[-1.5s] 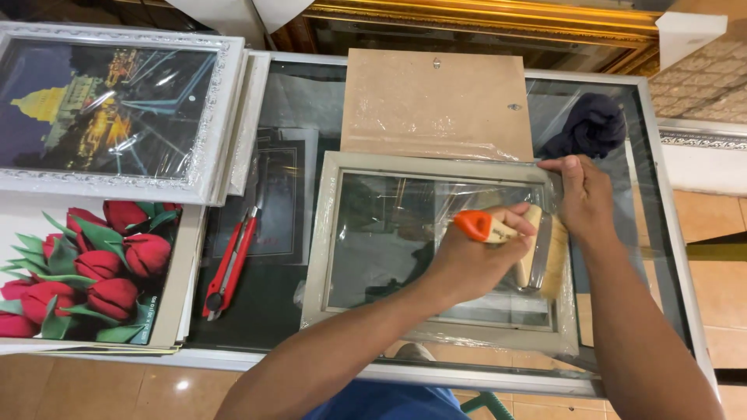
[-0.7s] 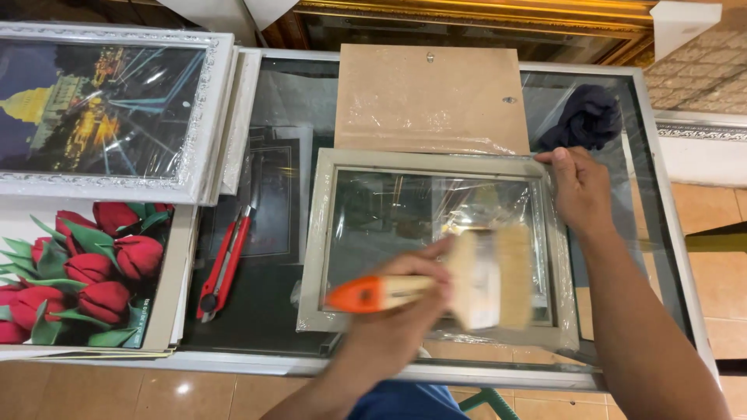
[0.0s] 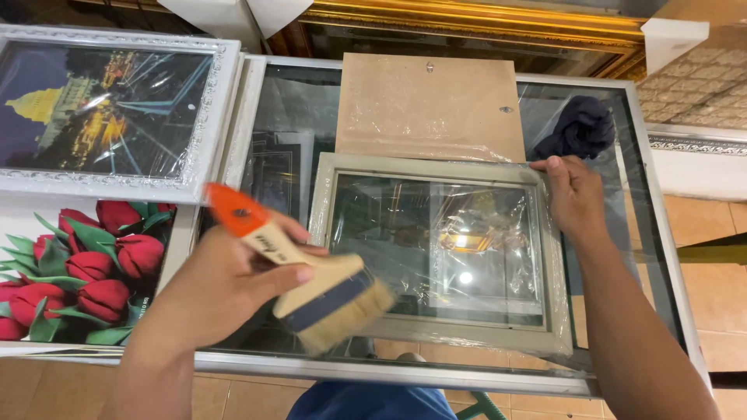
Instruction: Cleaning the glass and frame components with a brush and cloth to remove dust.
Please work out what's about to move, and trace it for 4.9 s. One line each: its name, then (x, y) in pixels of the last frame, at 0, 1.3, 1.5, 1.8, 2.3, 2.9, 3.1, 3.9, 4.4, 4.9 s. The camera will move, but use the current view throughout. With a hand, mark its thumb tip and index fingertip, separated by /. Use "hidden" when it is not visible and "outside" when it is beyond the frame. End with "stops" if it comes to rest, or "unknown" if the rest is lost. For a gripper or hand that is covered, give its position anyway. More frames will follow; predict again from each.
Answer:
wide paintbrush with orange-tipped handle: (303, 272) (429, 267) (430, 117) (452, 294) (495, 266) (503, 296) (503, 226) (520, 136) (388, 162) (310, 154)
left hand: (299, 278)/(303, 242) (439, 265)/(436, 252) (454, 135)/(453, 132) (468, 303)/(460, 287) (502, 263)/(498, 245) (521, 295)/(509, 273) (511, 236)/(501, 223) (535, 136)/(523, 117) (393, 154)/(386, 139) (323, 167)/(314, 158)
right hand: (551, 160)/(534, 168) (551, 160)/(532, 167) (552, 161)/(531, 169) (552, 161)/(533, 167) (551, 159)/(532, 168) (553, 160)/(533, 170) (553, 161)/(531, 169) (589, 156)/(539, 162) (583, 156)/(539, 161) (574, 155)/(536, 161)

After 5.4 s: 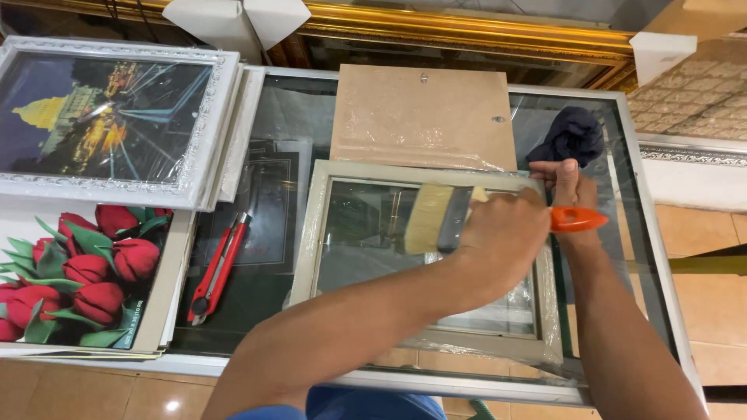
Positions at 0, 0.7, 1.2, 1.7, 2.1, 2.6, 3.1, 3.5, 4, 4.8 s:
wide paintbrush with orange-tipped handle: (496, 219) (452, 207) (290, 211) (460, 283) (541, 258) (439, 252) (286, 256) (479, 321) (572, 303) (480, 201)
left hand: (527, 212)/(527, 196) (462, 199)/(455, 188) (298, 213)/(293, 210) (474, 289)/(472, 285) (565, 270)/(558, 261) (441, 247)/(445, 236) (297, 273)/(288, 253) (503, 339)/(495, 317) (576, 296)/(582, 295) (491, 213)/(491, 205)
right hand: (570, 161)/(532, 166) (529, 175)/(527, 169) (533, 178)/(529, 174) (539, 173)/(529, 173) (566, 159)/(537, 170) (568, 159)/(537, 168) (560, 164)/(535, 174) stops

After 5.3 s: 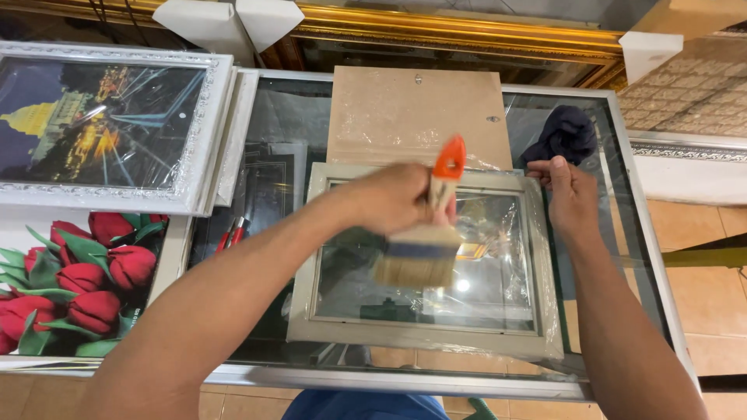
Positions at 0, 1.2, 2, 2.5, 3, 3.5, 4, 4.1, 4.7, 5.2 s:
wide paintbrush with orange-tipped handle: (432, 219) (329, 134) (369, 166) (333, 204) (385, 212) (404, 316) (431, 281) (450, 348) (478, 353) (495, 238)
left hand: (436, 221)/(436, 220) (332, 133)/(336, 130) (371, 157)/(366, 147) (334, 229)/(351, 221) (380, 230)/(407, 225) (413, 326)/(424, 333) (431, 282)/(451, 292) (450, 338)/(464, 338) (484, 358)/(493, 348) (491, 248)/(505, 252)

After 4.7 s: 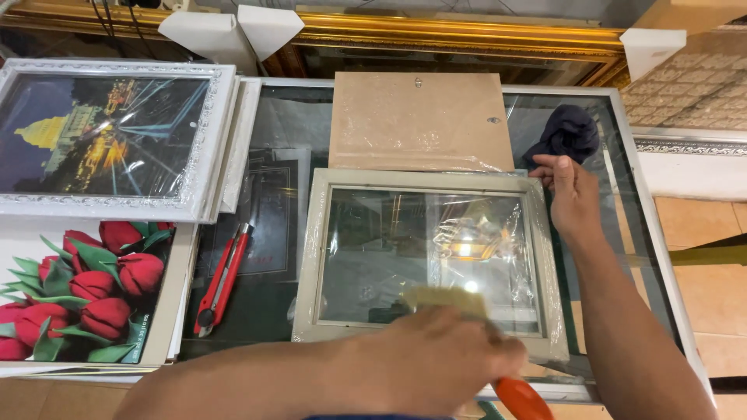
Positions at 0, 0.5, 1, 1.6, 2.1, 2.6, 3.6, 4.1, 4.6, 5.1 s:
wide paintbrush with orange-tipped handle: (479, 356) (495, 240) (541, 174) (546, 357) (454, 275) (461, 272) (482, 134) (387, 132) (341, 326) (489, 182)
left hand: (485, 361)/(494, 351) (491, 251)/(505, 254) (540, 188)/(571, 185) (559, 358)/(561, 342) (465, 272)/(457, 249) (320, 175)/(315, 168) (310, 176)/(313, 165) (309, 171)/(309, 164) (304, 168)/(305, 160) (315, 167)/(310, 163)
right hand: (563, 156)/(537, 161) (566, 155)/(537, 160) (583, 155)/(544, 150) (588, 157)/(553, 148) (460, 297)/(451, 242) (454, 291)/(440, 273) (457, 156)/(468, 136) (378, 156)/(374, 139) (339, 342)/(330, 336) (479, 187)/(473, 176)

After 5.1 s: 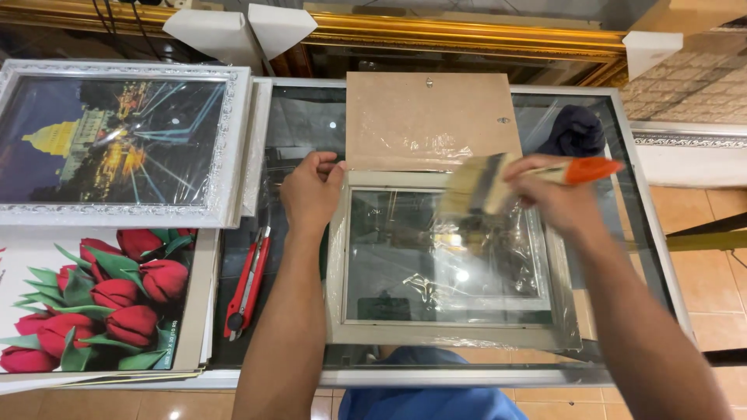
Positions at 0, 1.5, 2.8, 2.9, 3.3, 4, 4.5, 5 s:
wide paintbrush with orange-tipped handle: (522, 182) (566, 280) (488, 245) (517, 168) (406, 364) (375, 284) (433, 189) (575, 195)
right hand: (513, 187)/(504, 176) (562, 286)/(543, 251) (505, 250)/(488, 236) (513, 187)/(501, 169) (430, 398)/(401, 370) (389, 345)/(355, 323) (424, 187)/(426, 173) (568, 199)/(566, 183)

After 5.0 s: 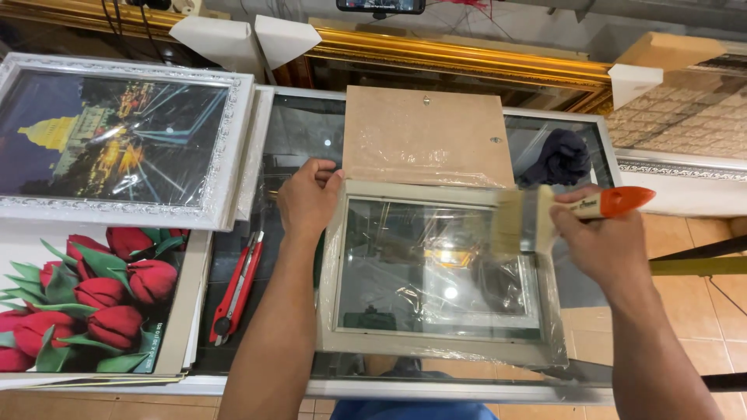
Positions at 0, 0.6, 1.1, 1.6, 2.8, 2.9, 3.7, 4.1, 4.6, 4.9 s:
wide paintbrush with orange-tipped handle: (563, 212) (476, 226) (462, 239) (626, 272) (408, 243) (423, 239) (415, 221) (430, 316) (484, 217) (586, 209)
right hand: (555, 216)/(554, 200) (465, 224)/(466, 210) (464, 240)/(463, 222) (609, 268)/(612, 259) (411, 234)/(409, 222) (426, 231)/(424, 221) (414, 218)/(414, 207) (430, 311)/(424, 307) (482, 217)/(479, 210) (580, 211)/(585, 202)

